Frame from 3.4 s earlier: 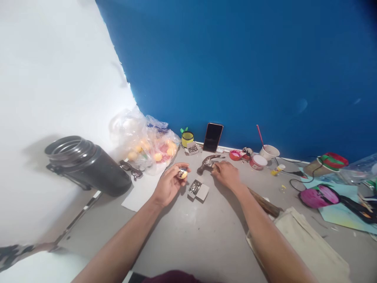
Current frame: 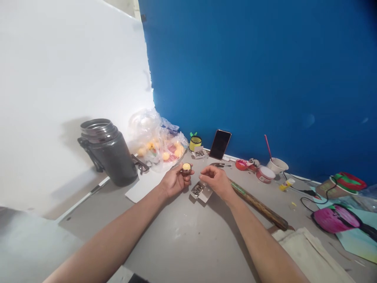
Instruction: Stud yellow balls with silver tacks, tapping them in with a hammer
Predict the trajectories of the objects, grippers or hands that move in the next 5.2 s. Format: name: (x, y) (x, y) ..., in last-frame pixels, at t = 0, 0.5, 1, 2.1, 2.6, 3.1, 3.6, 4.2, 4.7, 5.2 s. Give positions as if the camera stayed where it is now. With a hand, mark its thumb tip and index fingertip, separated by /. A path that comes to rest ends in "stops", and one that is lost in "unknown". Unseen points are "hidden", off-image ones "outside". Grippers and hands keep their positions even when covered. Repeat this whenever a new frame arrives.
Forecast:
yellow ball studded with silver tacks: (186, 169) (189, 170) (189, 171) (190, 166) (191, 169) (193, 172) (192, 169) (195, 174) stops
silver tack: (201, 175) (206, 173) (210, 170) (212, 167) (210, 170) (212, 171) (204, 170) (200, 173) (198, 175) (197, 175)
left hand: (184, 163)/(191, 166) (186, 165)/(192, 167) (187, 166)/(193, 165) (192, 168)/(191, 161) (197, 176)/(192, 166) (198, 179)/(197, 170) (198, 174)/(196, 164) (198, 179)/(199, 173) (198, 179)/(199, 176) (199, 178)/(197, 176)
right hand: (200, 177)/(202, 176) (205, 172)/(206, 173) (208, 167)/(210, 172) (213, 167)/(213, 169) (210, 171)/(211, 173) (212, 171)/(211, 172) (208, 168)/(207, 170) (201, 173)/(201, 175) (199, 175)/(200, 176) (198, 176)/(199, 177)

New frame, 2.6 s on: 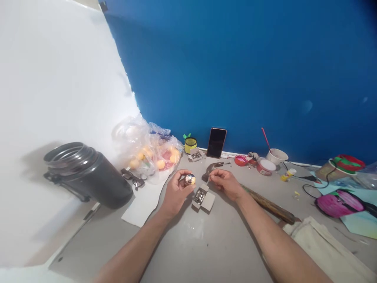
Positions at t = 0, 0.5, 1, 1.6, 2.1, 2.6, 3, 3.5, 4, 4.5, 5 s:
claw hammer with wooden handle: (246, 192) (246, 192) (246, 192) (246, 192) (246, 192) (246, 192) (246, 192) (246, 192) (246, 186) (232, 172) (231, 176)
silver tack: (210, 176) (212, 176) (204, 180) (199, 183) (198, 185) (197, 185) (196, 186) hidden hidden hidden hidden
left hand: (197, 186)/(190, 176) (199, 189)/(196, 178) (198, 183)/(195, 173) (199, 188)/(199, 182) (198, 189)/(199, 184) (200, 187)/(197, 185) (196, 188)/(195, 184) (197, 184)/(192, 175) (193, 181)/(190, 172) (192, 184)/(192, 175) (195, 185)/(194, 180)
right hand: (210, 178)/(211, 178) (212, 178)/(211, 177) (207, 178)/(207, 178) (200, 184)/(201, 184) (199, 186)/(200, 185) (198, 187)/(199, 188) (197, 187)/(198, 187) (211, 175)/(211, 176) (219, 175)/(223, 172) (213, 169)/(212, 164) (210, 172)/(207, 166)

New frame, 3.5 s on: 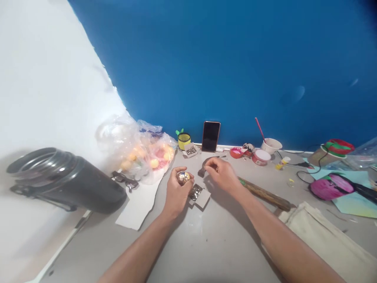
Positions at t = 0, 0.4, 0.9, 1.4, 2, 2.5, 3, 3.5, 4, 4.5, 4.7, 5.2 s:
claw hammer with wooden handle: (243, 184) (242, 178) (226, 166) (225, 171) (241, 181) stops
silver tack: hidden hidden hidden hidden hidden hidden hidden hidden (196, 180) (198, 175) (200, 174) (204, 172)
left hand: (192, 180)/(187, 172) (187, 178)/(184, 168) (187, 181)/(187, 172) (190, 182)/(189, 177) (185, 175)/(187, 169) (182, 168)/(185, 170) (176, 163)/(188, 173) (174, 162)/(186, 172) (192, 178)/(188, 169) (197, 186)/(194, 175) (197, 183)/(195, 167) (192, 178)/(188, 168)
right hand: (207, 170)/(207, 170) (215, 169)/(219, 165) (207, 164)/(206, 159) (204, 168)/(201, 162) (215, 172)/(214, 169) (193, 194)/(196, 198) (196, 194)/(196, 196) (195, 194)/(194, 193) (196, 182)/(198, 180) (199, 177)/(200, 176) (201, 175)/(203, 174) (205, 173)/(206, 172)

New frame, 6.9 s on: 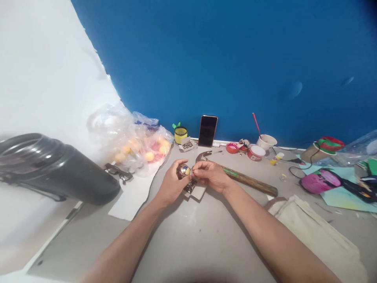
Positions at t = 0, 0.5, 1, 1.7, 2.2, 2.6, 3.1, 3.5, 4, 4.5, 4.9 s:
claw hammer with wooden handle: (234, 175) (234, 175) (234, 175) (234, 175) (234, 175) (234, 174) (222, 161) (218, 159) (222, 162) (231, 175) (228, 178)
yellow ball studded with silver tacks: (185, 171) (186, 175) (187, 176) (186, 176) (182, 173) (179, 169) (177, 169) (177, 170) (177, 170) (179, 168) (176, 167)
left hand: (193, 175)/(188, 164) (194, 180)/(193, 175) (191, 182)/(192, 179) (192, 180)/(190, 178) (189, 178)/(188, 172) (186, 175)/(182, 164) (184, 175)/(181, 166) unknown
right hand: (194, 172)/(195, 172) (191, 179)/(192, 175) (190, 180)/(192, 177) (189, 180)/(191, 179) (196, 168)/(197, 170) (214, 171)/(218, 168) (206, 158)/(205, 150) (202, 158)/(201, 154) (204, 159)/(202, 154) (208, 169)/(206, 164) (194, 174)/(194, 176)

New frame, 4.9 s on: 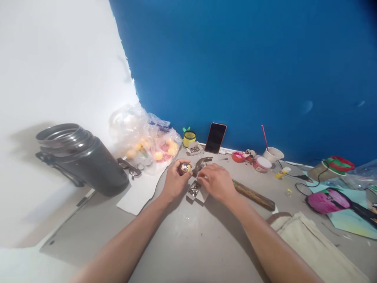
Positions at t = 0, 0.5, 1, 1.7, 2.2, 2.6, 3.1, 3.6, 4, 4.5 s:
yellow ball studded with silver tacks: (184, 168) (188, 172) (187, 172) (185, 172) (187, 176) (188, 177) (185, 175) (185, 176) (188, 178) (192, 172)
silver tack: hidden hidden hidden (194, 179) (197, 174) (197, 173) (196, 173) (195, 173) (197, 173) (202, 167)
left hand: (192, 174)/(190, 165) (193, 178)/(195, 169) (192, 177)/(192, 169) (188, 178)/(189, 170) (197, 179)/(197, 180) (196, 180)/(196, 180) (196, 175)/(193, 178) (199, 174)/(192, 178) (194, 166)/(193, 176) (200, 179)/(196, 168)
right hand: (200, 177)/(200, 180) (195, 192)/(197, 195) (197, 190)/(194, 193) (196, 181)/(194, 182) (199, 174)/(198, 174) (199, 174)/(198, 174) (197, 173)/(197, 173) (195, 174)/(197, 175) (197, 174)/(198, 176) (204, 167)/(203, 166)

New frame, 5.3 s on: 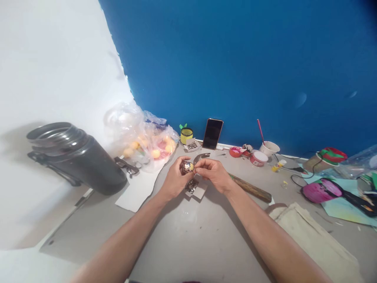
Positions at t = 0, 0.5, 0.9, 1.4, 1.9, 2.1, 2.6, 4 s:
claw hammer with wooden handle: (232, 179) (232, 179) (232, 179) (232, 179) (232, 179) (232, 179) (232, 179) (220, 162)
yellow ball studded with silver tacks: (188, 167) (188, 171) (189, 173) (189, 174) (189, 174) (189, 174) (189, 174) (180, 167)
silver tack: (194, 168) (192, 172) (192, 174) (191, 175) (191, 176) (191, 176) hidden hidden
left hand: (196, 172)/(191, 160) (197, 177)/(196, 171) (196, 179)/(194, 176) (194, 180)/(192, 178) (194, 180)/(191, 178) (193, 180)/(192, 178) (189, 182)/(190, 179) (185, 176)/(184, 171)
right hand: (195, 170)/(196, 169) (193, 174)/(195, 173) (192, 177)/(194, 175) (191, 177)/(193, 177) (191, 177)/(193, 177) (192, 178)/(192, 178) (193, 177)/(193, 178) (203, 160)/(203, 155)

